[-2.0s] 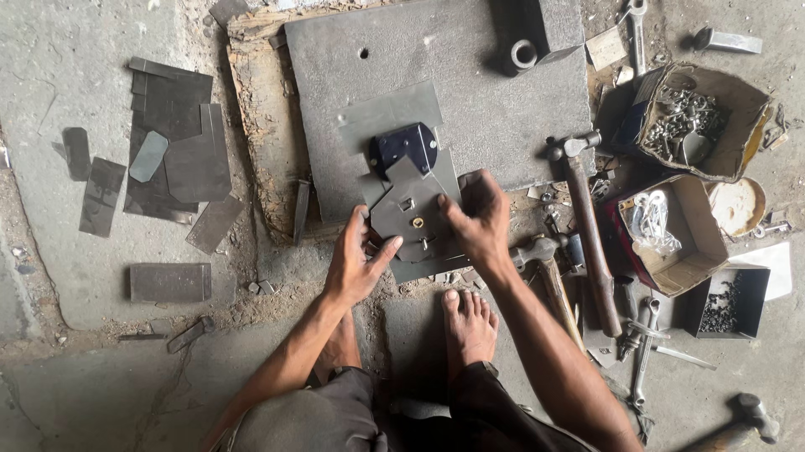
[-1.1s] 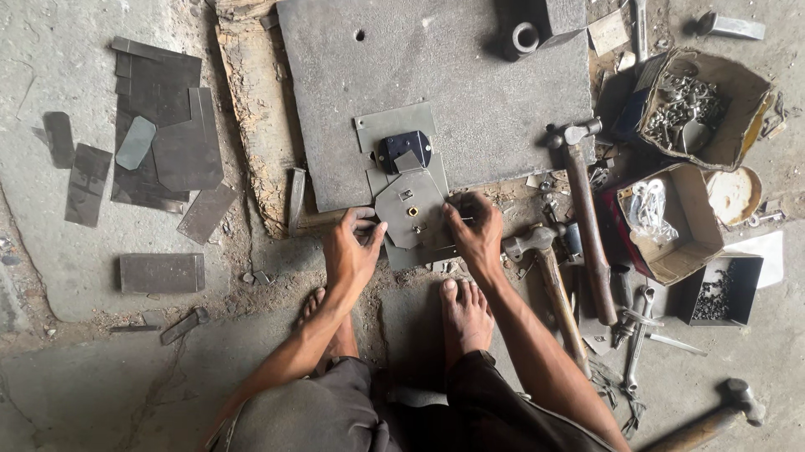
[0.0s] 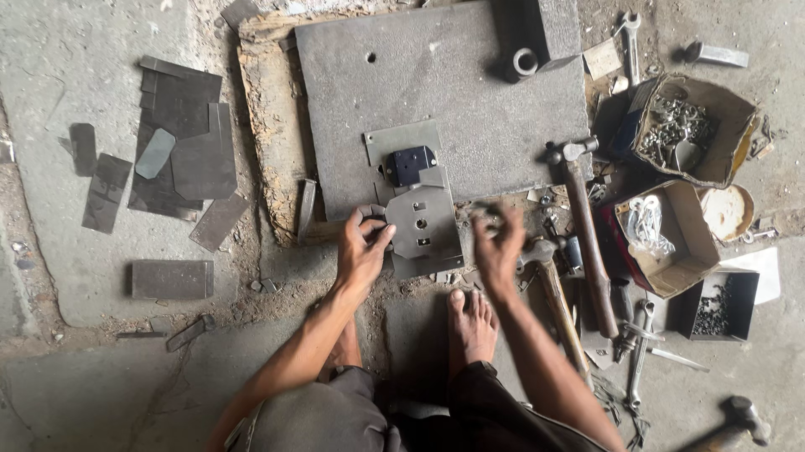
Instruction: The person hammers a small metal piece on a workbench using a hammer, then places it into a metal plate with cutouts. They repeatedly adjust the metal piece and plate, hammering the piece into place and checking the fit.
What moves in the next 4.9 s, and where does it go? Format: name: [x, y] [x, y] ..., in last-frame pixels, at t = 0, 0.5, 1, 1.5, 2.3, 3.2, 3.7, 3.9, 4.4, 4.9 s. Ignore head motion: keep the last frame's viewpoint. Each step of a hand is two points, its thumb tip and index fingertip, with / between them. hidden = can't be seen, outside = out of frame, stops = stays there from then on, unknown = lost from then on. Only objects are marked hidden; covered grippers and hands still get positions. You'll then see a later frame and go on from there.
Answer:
octagonal metal plate with cutouts and bent tab: [420, 221] [335, 208] [272, 154] [511, 128] [513, 144] [525, 144] [522, 152] stops
heavy rectangular steel block: [556, 33] outside [658, 127] [640, 127] [621, 128] [630, 129] hidden hidden hidden hidden
slim metal hand file: hidden hidden hidden hidden outside outside [663, 420] [774, 339] outside outside
short steel tube: [523, 62] [543, 60] [517, 115] hidden hidden hidden hidden hidden hidden hidden
ball-peen hammer with light wooden handle: [557, 299] [557, 299] [557, 299] [557, 299] [548, 306] [556, 321] stops
left hand: [392, 228]/[379, 212] [300, 229]/[285, 207] [233, 178]/[211, 151] [477, 108]/[477, 78] [556, 118]/[539, 101] [574, 113]/[543, 98] [561, 123]/[539, 114] [571, 125]/[544, 114] [570, 129]/[544, 110] [558, 131]/[526, 111]
right hand: [474, 213]/[475, 207] [562, 57]/[592, 45] [586, 107]/[596, 113] [597, 170]/[587, 171] [549, 370]/[554, 361] [497, 451]/[509, 431] [608, 348]/[609, 332] [673, 215]/[666, 194] outside [639, 205]/[594, 203]

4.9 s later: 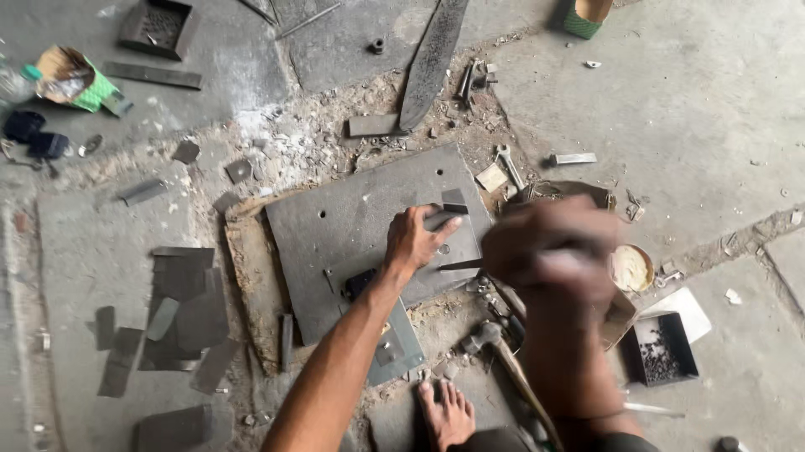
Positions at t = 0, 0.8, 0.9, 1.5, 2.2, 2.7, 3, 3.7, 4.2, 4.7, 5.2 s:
octagonal metal plate with cutouts and bent tab: [444, 245] [443, 240] [443, 240] [453, 248] [447, 258] [452, 238] [445, 265] [456, 251] [445, 248] [448, 254] [446, 246]
slim metal hand file: [472, 264] hidden hidden hidden [479, 260] hidden hidden hidden [519, 273] [489, 233] [615, 301]
left hand: [456, 222]/[434, 214] [454, 229]/[433, 223] [456, 227]/[432, 214] [463, 229]/[448, 227] [448, 214]/[439, 217] [459, 231]/[436, 206] [453, 236]/[442, 232] [463, 236]/[438, 222] [419, 231]/[421, 236] [471, 206]/[464, 181] [456, 213]/[444, 227]
right hand: [430, 257]/[431, 263] [394, 274]/[410, 241] [396, 271]/[411, 240] [416, 334]/[398, 314] [404, 308]/[406, 297] [407, 329]/[416, 314] [423, 340]/[421, 322] [406, 332]/[412, 322] [496, 281]/[498, 275] [478, 242]/[474, 223] outside/[787, 328]

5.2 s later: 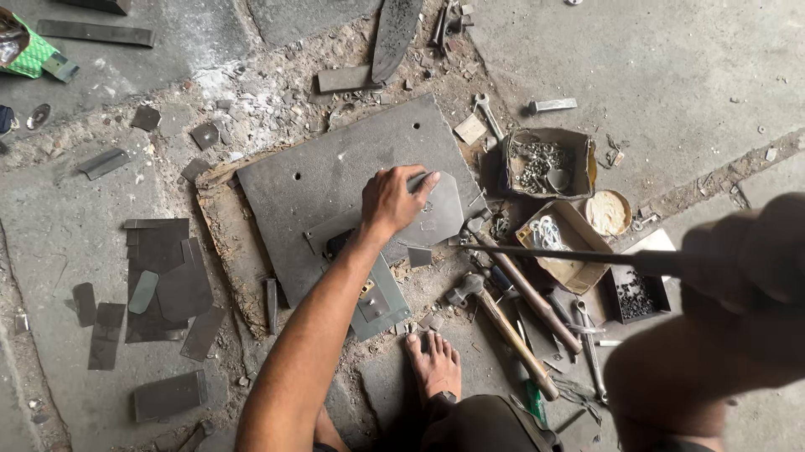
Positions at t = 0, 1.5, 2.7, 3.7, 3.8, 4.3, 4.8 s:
octagonal metal plate with cutouts and bent tab: [428, 210] [447, 235] [434, 208] [432, 227] [442, 189] [427, 230] [431, 213]
slim metal hand file: [591, 256] hidden hidden [454, 231] [451, 235] [432, 254] [587, 267]
left hand: [437, 175]/[425, 191] [453, 204]/[440, 200] [440, 183]/[424, 180] [435, 187]/[424, 187] [436, 183]/[424, 181] [432, 181]/[419, 178] [440, 179]/[428, 179]
right hand: [791, 240]/[757, 276] [392, 254]/[395, 229] [397, 284]/[398, 271] [373, 211]/[375, 187] [380, 209]/[386, 192] [383, 298]/[366, 267] [577, 285]/[573, 283]

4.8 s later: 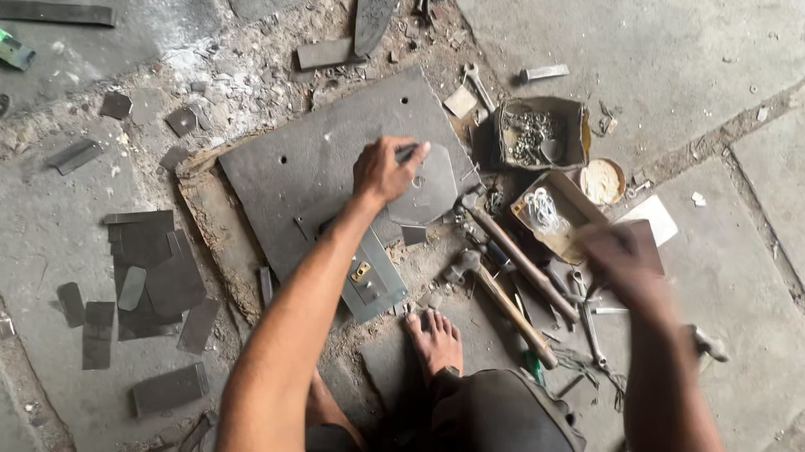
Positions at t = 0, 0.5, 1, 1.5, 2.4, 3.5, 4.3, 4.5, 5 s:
octagonal metal plate with cutouts and bent tab: [421, 185] [313, 210] [270, 278] [282, 282] [357, 270] [352, 270] [363, 271] [362, 270] [354, 277]
rectangular metal base plate with dark blue lock: [361, 265] [361, 265] [361, 265] [361, 265] [361, 265] [313, 254] [325, 254] [325, 253] [316, 252]
left hand: [430, 148]/[417, 149] [282, 229]/[262, 208] [284, 304]/[262, 286] [293, 308]/[272, 289] [335, 283]/[326, 272] [329, 275]/[331, 280] [357, 290]/[318, 273] [354, 293]/[321, 275] [353, 306]/[318, 285]
right hand: [571, 252]/[567, 250] [458, 299]/[453, 288] [374, 278]/[362, 261] [361, 277]/[354, 258] [377, 258]/[375, 242] [373, 262]/[371, 254] [368, 250]/[373, 246] [367, 251]/[374, 246] [360, 258]/[369, 248]

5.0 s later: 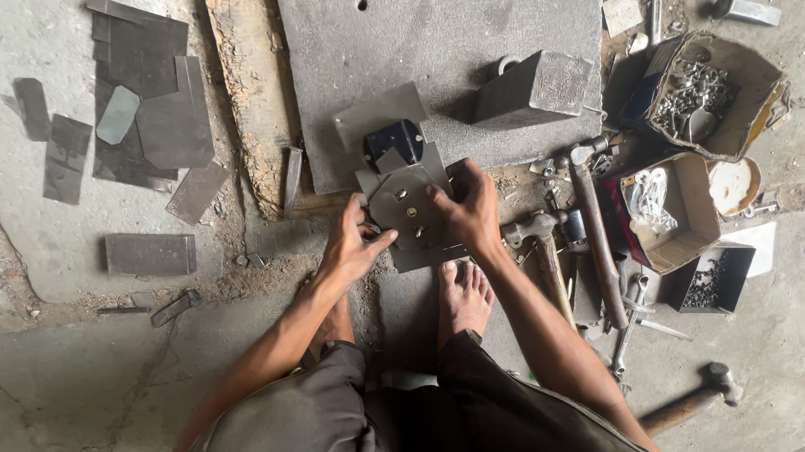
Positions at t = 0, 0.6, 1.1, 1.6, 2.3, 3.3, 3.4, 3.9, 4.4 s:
left hand: [393, 236]/[357, 195] [393, 232]/[352, 187] [392, 236]/[352, 189] [394, 231]/[352, 178] [382, 216]/[355, 177] [388, 229]/[365, 187] [388, 229]/[365, 190] [385, 228]/[358, 184] [385, 227]/[350, 180]
right hand: [430, 190]/[444, 181] [431, 188]/[451, 180] [433, 184]/[451, 177] [435, 182]/[452, 179] [446, 195]/[450, 184] [441, 195]/[452, 184] stops

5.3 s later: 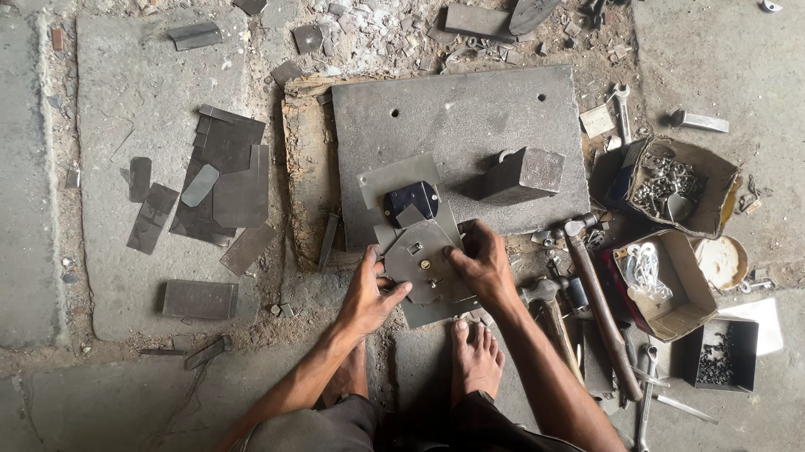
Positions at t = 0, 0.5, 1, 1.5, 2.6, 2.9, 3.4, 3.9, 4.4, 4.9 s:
octagonal metal plate with cutouts and bent tab: [423, 259] [409, 255] [406, 251] [412, 250] [408, 250] [409, 250] [404, 258] [412, 260] stops
rectangular metal base plate with dark blue lock: [415, 235] [395, 217] [400, 217] [407, 225] [403, 225] [401, 223] [398, 223] [405, 233] stops
left hand: [409, 284]/[384, 246] [393, 284]/[369, 242] [377, 258]/[365, 229] [393, 272]/[377, 237] [387, 273]/[357, 236] [387, 275]/[357, 235] [384, 280]/[364, 241] [396, 279]/[377, 246] stops
right hand: [447, 249]/[454, 240] [441, 253]/[453, 234] [439, 260]/[443, 231] [439, 240]/[444, 231] [432, 237]/[438, 229] [432, 235]/[440, 226] [432, 250]/[448, 238] [437, 248]/[445, 239] [433, 246]/[438, 237] [432, 246]/[439, 237]

